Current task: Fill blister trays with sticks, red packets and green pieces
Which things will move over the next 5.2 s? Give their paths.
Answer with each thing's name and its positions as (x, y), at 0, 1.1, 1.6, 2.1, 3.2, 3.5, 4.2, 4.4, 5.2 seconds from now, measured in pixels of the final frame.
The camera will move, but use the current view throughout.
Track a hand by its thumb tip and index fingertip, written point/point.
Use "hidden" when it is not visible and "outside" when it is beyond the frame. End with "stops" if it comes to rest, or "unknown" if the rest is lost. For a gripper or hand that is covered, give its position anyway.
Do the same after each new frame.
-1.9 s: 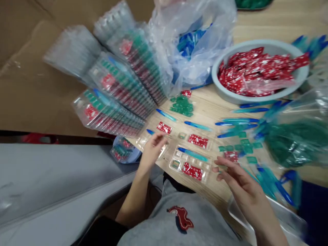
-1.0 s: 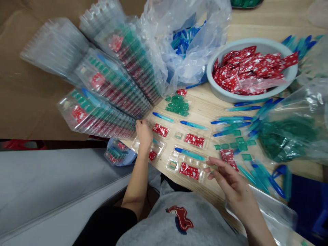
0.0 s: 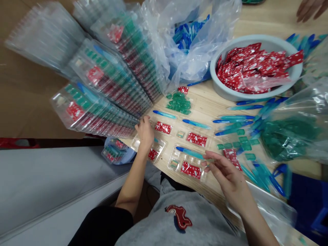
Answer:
bunch of small beige-green squares: hidden hidden hidden hidden outside outside hidden hidden (299, 196)
plastic bag of blue pens: (191, 38) (191, 38) (191, 38) (191, 38) (190, 31) (189, 39) (200, 58) stops
right hand: (208, 163)/(204, 155) outside unknown

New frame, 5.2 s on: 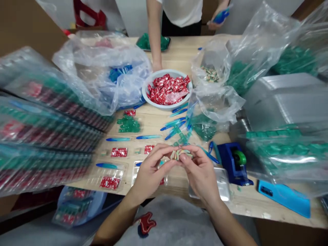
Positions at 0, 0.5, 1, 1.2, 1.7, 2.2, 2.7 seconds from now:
bunch of small beige-green squares: (180, 155) (185, 165) (192, 159) (183, 160) (174, 159) (175, 156) (171, 159)
left hand: (175, 159)/(179, 149) (174, 162)/(173, 161) (189, 162)/(188, 157) (178, 164)/(179, 160) (168, 162)/(168, 157) (166, 156)/(165, 154) (166, 162)/(167, 157)
right hand: (181, 155)/(182, 149) (188, 165)/(186, 161) (193, 160)/(195, 157) (184, 162)/(188, 158) (178, 163)/(179, 156) (182, 161)/(182, 150) (174, 166)/(173, 161)

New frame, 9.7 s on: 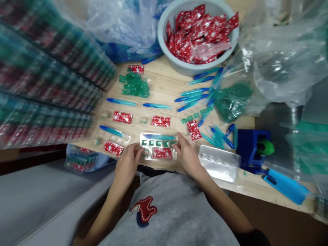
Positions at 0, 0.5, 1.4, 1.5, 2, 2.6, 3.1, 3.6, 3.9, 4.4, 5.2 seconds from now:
clear insert with green pieces: (196, 115) (198, 122) (228, 141) (228, 138) (265, 155) (251, 182) (235, 155) (160, 113) (159, 111) (167, 114) (161, 115)
loose red packet: (194, 131) (194, 131) (198, 161) (194, 149) (190, 130) (210, 122) stops
left hand: (141, 148)/(139, 144) (207, 129)/(205, 112) (232, 200)/(245, 153) (214, 183)/(222, 156) (201, 139)/(209, 132) (226, 156)/(227, 151) (215, 166)/(225, 148) (138, 118)/(139, 109) (141, 114)/(140, 106) (142, 117)/(145, 111) outside
right hand: (174, 145)/(175, 133) (204, 151)/(197, 144) (231, 133)/(194, 124) (238, 128)/(196, 120) (286, 145)/(238, 122) (277, 158)/(222, 131) (253, 143)/(210, 131) (178, 114)/(179, 109) (174, 114)/(176, 106) (186, 121)/(183, 112) outside

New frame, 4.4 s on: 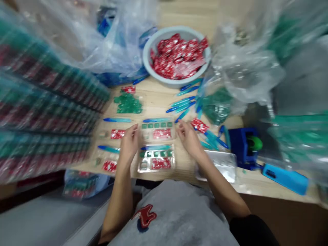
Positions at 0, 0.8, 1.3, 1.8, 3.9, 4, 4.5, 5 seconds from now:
clear insert with green pieces: hidden (326, 141) outside (192, 130) (115, 156) stops
clear insert with green pieces: hidden hidden hidden hidden outside outside outside (217, 135)
left hand: (134, 132)/(136, 126) (304, 126)/(307, 121) outside (190, 151)/(203, 146) (154, 143)/(157, 135) (214, 149)/(223, 145) outside (195, 164)/(196, 152)
right hand: (175, 129)/(172, 121) outside outside (224, 154)/(222, 136) (175, 161)/(167, 152) (206, 168)/(196, 161) (263, 178)/(251, 175) (217, 144)/(210, 132)

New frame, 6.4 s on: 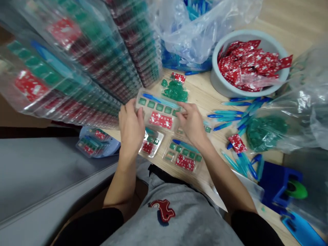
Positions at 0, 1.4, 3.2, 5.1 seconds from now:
blister tray with pen and red packet: (183, 156) (188, 166) (88, 146) hidden
blister tray with pen and red packet: (205, 130) (188, 163) (85, 145) hidden
blister tray with pen and red packet: (150, 143) (150, 143) (94, 145) hidden
blister tray with pen and red packet: (159, 113) (188, 161) (85, 144) hidden
clear insert with green pieces: (185, 152) (189, 160) (87, 144) hidden
clear insert with green pieces: (206, 128) (189, 158) (85, 144) hidden
clear insert with green pieces: (152, 137) (152, 137) (95, 143) hidden
clear insert with green pieces: (159, 107) (190, 156) (83, 143) hidden
left hand: (141, 110)/(137, 100) (170, 157)/(168, 144) (80, 149)/(87, 147) (186, 169)/(188, 141)
right hand: (180, 114)/(177, 104) (205, 166)/(206, 178) (121, 164)/(124, 150) unknown

